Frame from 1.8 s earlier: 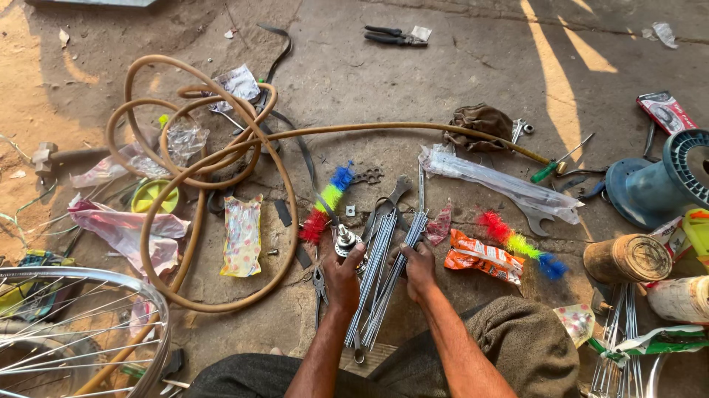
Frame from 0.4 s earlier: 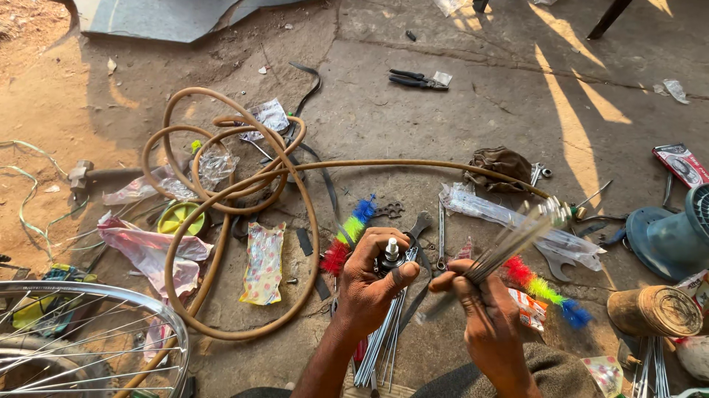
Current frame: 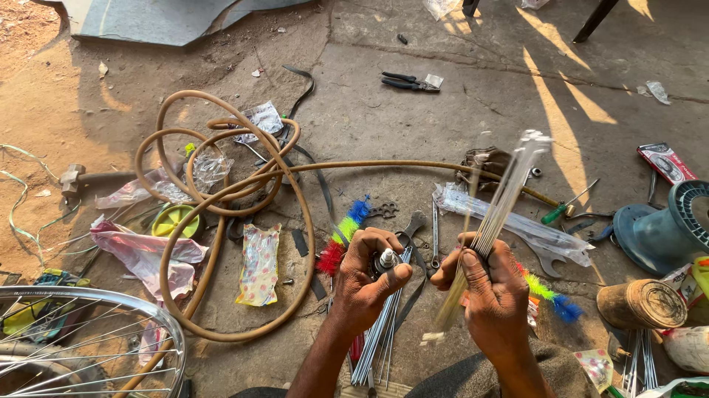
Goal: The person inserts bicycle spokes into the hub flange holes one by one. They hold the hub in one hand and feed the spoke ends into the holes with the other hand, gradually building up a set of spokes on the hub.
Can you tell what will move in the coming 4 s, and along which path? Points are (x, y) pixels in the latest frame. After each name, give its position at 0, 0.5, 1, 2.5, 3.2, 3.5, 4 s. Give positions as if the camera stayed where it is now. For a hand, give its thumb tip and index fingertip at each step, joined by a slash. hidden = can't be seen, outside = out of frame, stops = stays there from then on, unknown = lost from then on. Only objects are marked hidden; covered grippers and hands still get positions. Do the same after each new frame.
metal bicycle hub: (385, 262) (395, 268) (402, 272) (387, 261) (385, 259) stops
bunch of silver spokes: (490, 230) (462, 266) (470, 246) (496, 250) (501, 267) (493, 270) (410, 267)
left hand: (408, 269)/(394, 252) (416, 275)/(405, 264) (420, 277)/(414, 267) (402, 260)/(398, 251) (397, 256)/(396, 248) (398, 256)/(397, 248) (391, 254)/(393, 244)
right hand: (467, 258)/(460, 247) (443, 278)/(433, 270) (447, 276)/(440, 263) (451, 257)/(451, 249) (461, 264)/(459, 249) (447, 262)/(439, 254) (423, 284)/(414, 270)

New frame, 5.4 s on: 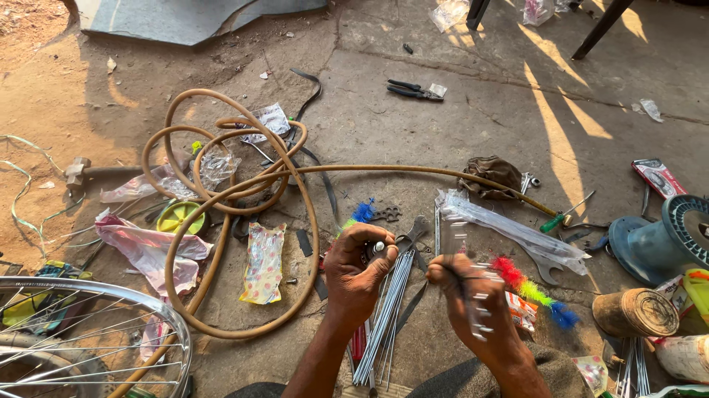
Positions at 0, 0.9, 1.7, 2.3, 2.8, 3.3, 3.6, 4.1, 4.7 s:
bunch of silver spokes: (465, 282) (505, 286) (477, 285) (524, 302) (519, 302) (516, 296) (519, 285) stops
left hand: (396, 250)/(388, 240) (390, 250)/(382, 241) (383, 245)/(382, 234) (380, 243)/(381, 233) (382, 243)/(383, 233) stops
right hand: (434, 272)/(434, 268) (473, 262)/(461, 254) (436, 260)/(432, 260) (501, 274)/(474, 265) (489, 272)/(465, 259) (495, 269)/(476, 256) (500, 257)/(481, 247) (497, 260)/(482, 249) (498, 258)/(480, 254)

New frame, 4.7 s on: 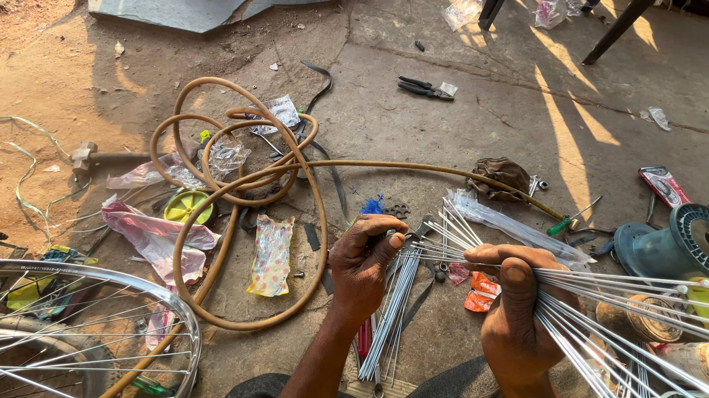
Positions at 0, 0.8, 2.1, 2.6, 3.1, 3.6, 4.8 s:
metal bicycle hub: (387, 243) (379, 249) (418, 242) (419, 243) (420, 242) (418, 240) (402, 244)
bunch of silver spokes: (541, 290) (481, 293) (543, 321) (536, 322) (518, 320) (545, 317) (525, 311)
left hand: (400, 240)/(400, 230) (377, 229)/(384, 222) (453, 246)/(443, 233) (455, 241)/(440, 234) (453, 240)/(439, 234) (452, 239)/(438, 232) (437, 243)/(406, 243)
right hand: (518, 259)/(497, 254) (449, 278)/(445, 271) (521, 298)/(504, 280) (515, 300)/(503, 282) (492, 298)/(486, 285) (518, 289)/(501, 277) (506, 291)/(483, 275)

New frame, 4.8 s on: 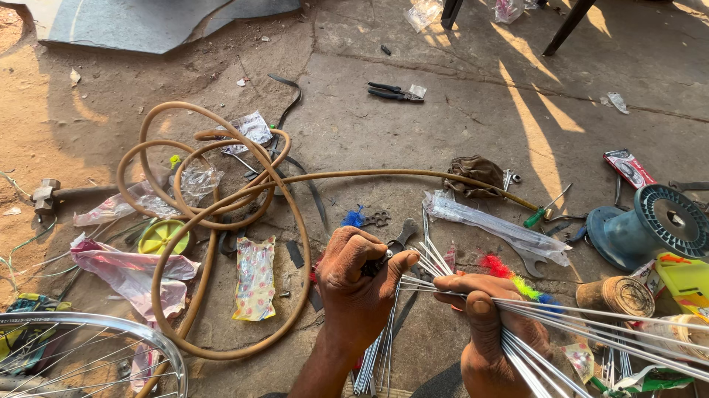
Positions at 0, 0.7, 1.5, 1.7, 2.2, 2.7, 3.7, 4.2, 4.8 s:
bunch of silver spokes: (504, 315) (503, 301) (506, 304) (481, 298) (515, 298) (514, 292) (462, 296) (440, 269) (452, 260)
black rubber strip: (407, 306) (407, 306) (407, 306) (407, 306) (407, 306) (407, 306) (407, 306) (407, 306) (423, 333)
left hand: (416, 254)/(386, 258) (420, 256)/(394, 257) (415, 250)/(395, 245) (414, 249)/(396, 244) (410, 247)/(397, 241) (415, 250)/(402, 244) (388, 233)/(389, 231) (403, 251)/(399, 238) (411, 260)/(404, 248)
right hand: (484, 299)/(462, 282) (470, 280)/(458, 273) (480, 278)/(460, 271) (443, 275)/(435, 275) (492, 272)/(463, 265) (489, 266)/(465, 260) (437, 277)/(429, 281) (425, 275)/(430, 284) (435, 294)/(430, 299)

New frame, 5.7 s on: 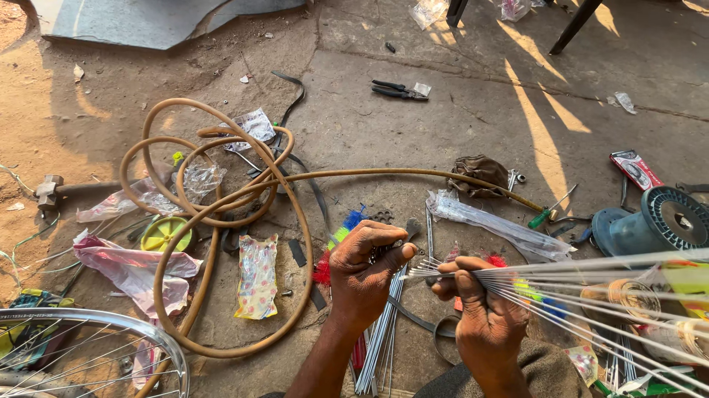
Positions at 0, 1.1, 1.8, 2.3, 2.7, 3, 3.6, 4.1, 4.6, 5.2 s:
bunch of silver spokes: (512, 284) (420, 262) (501, 278) (501, 275) (510, 280) (488, 276) (532, 256) (532, 240) (440, 219) (515, 210)
right hand: (464, 278)/(457, 265) (427, 277)/(434, 274) (452, 262)/(446, 251) (450, 262)/(439, 258) (453, 265)/(440, 257) (439, 258)/(431, 253) (487, 248)/(472, 242) (475, 236)/(464, 233) (425, 256)/(418, 257) (456, 223)/(448, 222)

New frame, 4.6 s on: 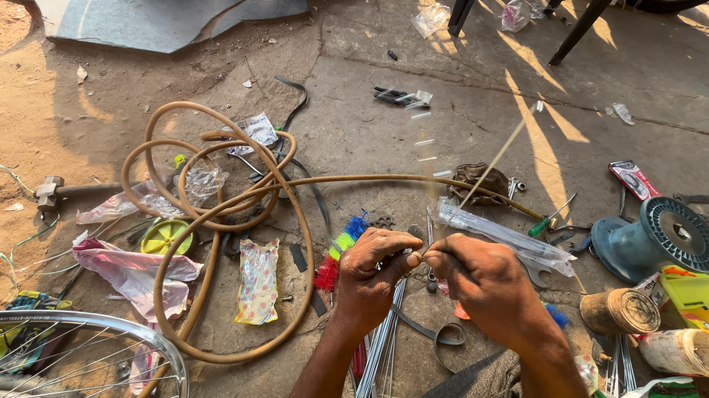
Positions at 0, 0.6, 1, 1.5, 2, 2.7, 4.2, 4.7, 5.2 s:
bunch of silver spokes: (443, 227) (518, 218) (540, 222) (537, 224) (534, 224) (535, 209) (517, 199) (494, 215) (527, 196)
right hand: (428, 263)/(421, 264) (460, 231)/(451, 229) (491, 227)/(475, 230) (487, 227)/(471, 229) (482, 227)/(470, 228) (482, 218)/(470, 218) (464, 223)/(457, 211) (450, 252)/(440, 239) (481, 230)/(460, 221)

